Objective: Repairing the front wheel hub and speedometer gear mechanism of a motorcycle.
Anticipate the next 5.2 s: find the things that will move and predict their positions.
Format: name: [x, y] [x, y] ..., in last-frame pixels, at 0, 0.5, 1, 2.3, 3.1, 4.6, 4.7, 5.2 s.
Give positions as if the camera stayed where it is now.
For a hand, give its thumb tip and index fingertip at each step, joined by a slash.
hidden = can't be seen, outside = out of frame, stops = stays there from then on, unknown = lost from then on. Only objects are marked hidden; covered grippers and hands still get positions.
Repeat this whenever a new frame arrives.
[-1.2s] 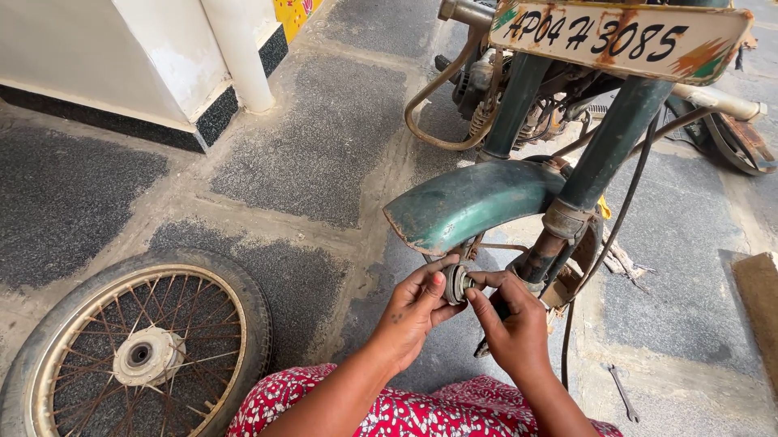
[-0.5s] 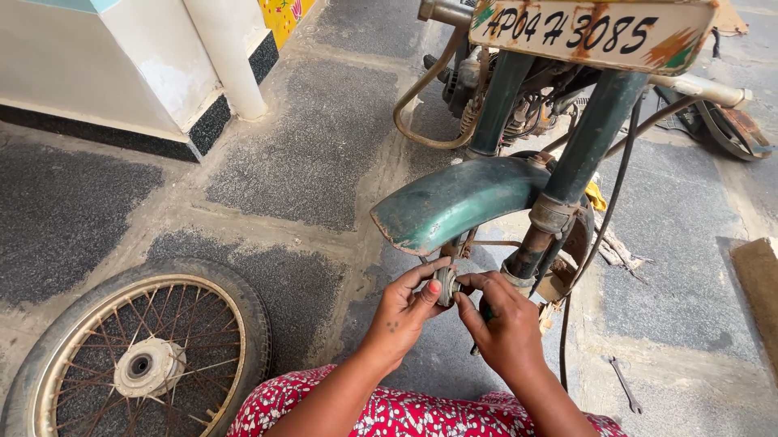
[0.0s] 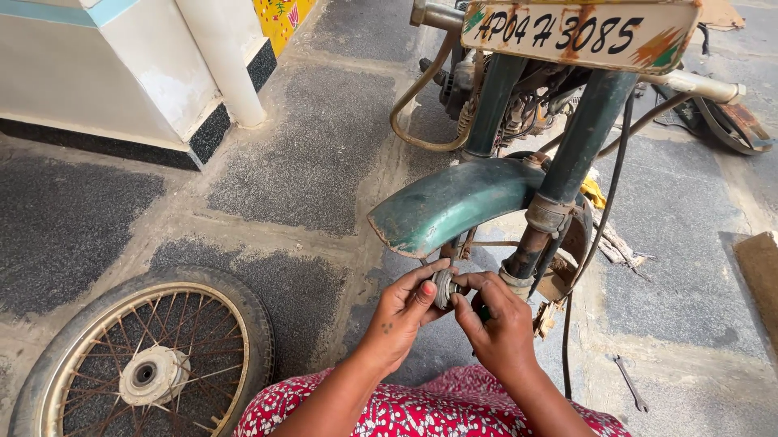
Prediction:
round metal speedometer gear housing: [444, 289] [442, 290] [448, 296] [450, 291] [452, 294] [463, 297] [462, 296] [452, 285]
green-handled screwdriver: [481, 311] [488, 311] [495, 310] [503, 308] [498, 311] [541, 322] stops
left hand: [431, 284]/[447, 265] [423, 275]/[445, 267] [435, 284]/[452, 282] [439, 291]/[455, 273] [446, 301]/[456, 273] [450, 305]/[467, 272] [447, 299]/[466, 270] [428, 280]/[461, 266]
right hand: [454, 298]/[461, 282] [454, 298]/[461, 282] [461, 311]/[462, 284] [464, 306]/[468, 279] [464, 306]/[467, 284] [567, 266]/[550, 263] stops

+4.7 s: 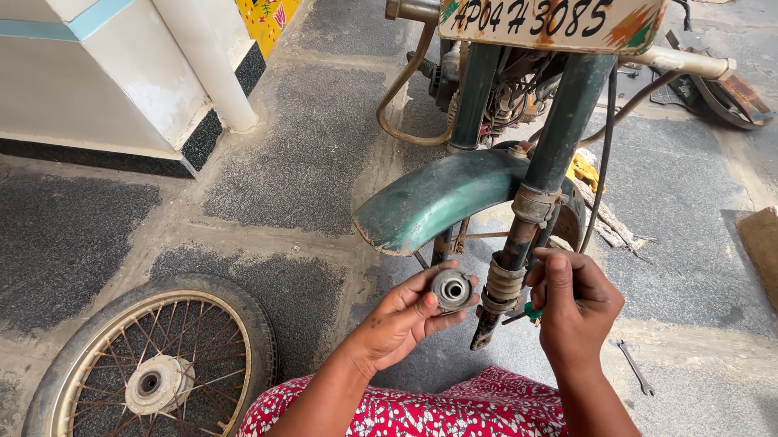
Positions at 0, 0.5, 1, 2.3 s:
round metal speedometer gear housing: [452, 290] [441, 280] stops
left hand: [437, 295]/[456, 264] [417, 276]/[451, 260] [416, 275]/[451, 261] [419, 281]/[445, 253]

